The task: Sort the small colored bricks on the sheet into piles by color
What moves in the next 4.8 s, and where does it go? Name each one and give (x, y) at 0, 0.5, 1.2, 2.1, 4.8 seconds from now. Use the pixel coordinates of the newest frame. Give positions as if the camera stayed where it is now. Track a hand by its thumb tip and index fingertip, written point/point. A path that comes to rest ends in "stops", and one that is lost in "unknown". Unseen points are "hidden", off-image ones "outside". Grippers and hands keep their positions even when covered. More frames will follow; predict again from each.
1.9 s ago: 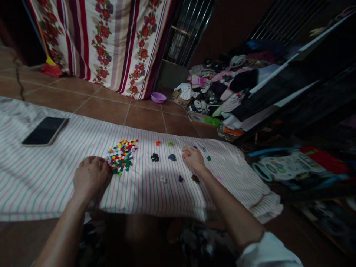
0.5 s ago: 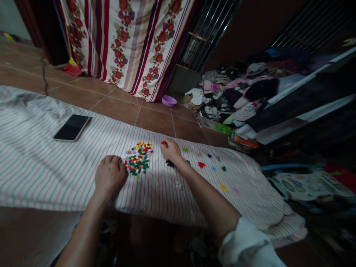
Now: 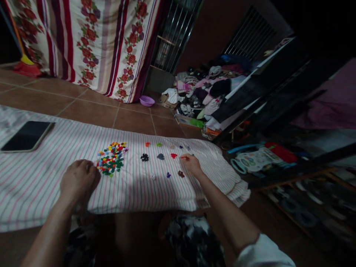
small dark green brick: hidden hidden hidden (121, 163) (195, 156)
right hand: (184, 160)/(180, 158) (179, 160)/(176, 158) (174, 155)/(171, 152) (125, 166)/(119, 163) (196, 159)/(194, 154)

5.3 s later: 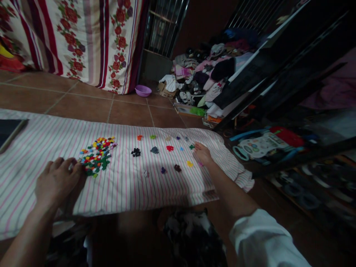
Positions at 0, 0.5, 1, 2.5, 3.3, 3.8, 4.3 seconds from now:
small dark green brick: hidden hidden hidden (167, 145) (194, 147) (194, 147) hidden
right hand: (194, 149)/(193, 143) (190, 142)/(190, 139) (128, 157)/(122, 154) (166, 148)/(167, 147) (195, 147)/(195, 148) (197, 147)/(195, 147) (141, 152)/(139, 149)

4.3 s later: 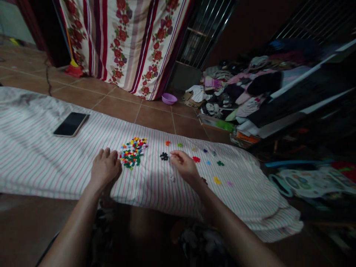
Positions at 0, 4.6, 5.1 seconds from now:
right hand: (173, 158)/(170, 155) (222, 245)/(209, 230) (212, 232)/(203, 220)

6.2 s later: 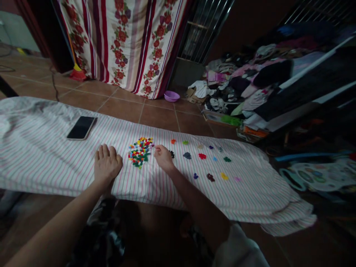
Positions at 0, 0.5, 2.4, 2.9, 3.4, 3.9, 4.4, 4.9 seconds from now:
left hand: (117, 155)/(111, 147) (119, 155)/(113, 147) (120, 157)/(116, 155) unknown
right hand: (157, 151)/(153, 148) (153, 146)/(152, 143) (216, 176)/(210, 173) (215, 180)/(209, 177) (212, 179)/(207, 175) (208, 178)/(201, 174) (195, 178)/(189, 173) (180, 177)/(173, 172)

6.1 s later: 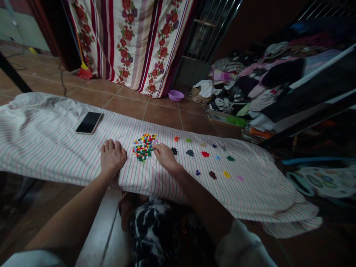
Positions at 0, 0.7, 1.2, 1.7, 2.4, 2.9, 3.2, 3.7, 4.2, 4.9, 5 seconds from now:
small gray brick: hidden hidden (184, 146) (194, 152) (194, 153) (194, 153) (193, 153) hidden hidden hidden hidden
right hand: (155, 151)/(151, 150) (153, 150)/(150, 149) (186, 147)/(181, 145) (198, 154)/(192, 152) (198, 155)/(192, 154) (197, 156)/(192, 154) (197, 156)/(192, 154) (197, 156)/(193, 153) (172, 154)/(168, 154) (151, 156)/(146, 156) (150, 157)/(145, 156)

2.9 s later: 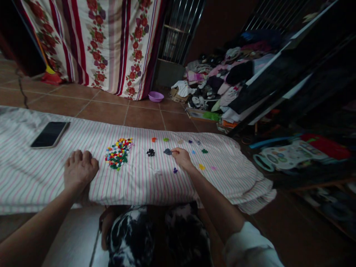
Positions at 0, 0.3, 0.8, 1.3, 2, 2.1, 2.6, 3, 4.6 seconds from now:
right hand: (174, 154)/(170, 152) (174, 154)/(170, 152) (174, 153)/(171, 151) (147, 156)/(144, 156) (126, 161)/(122, 161) (125, 162)/(120, 162) (123, 162)/(118, 163) (121, 163)/(119, 163) (174, 149)/(175, 146)

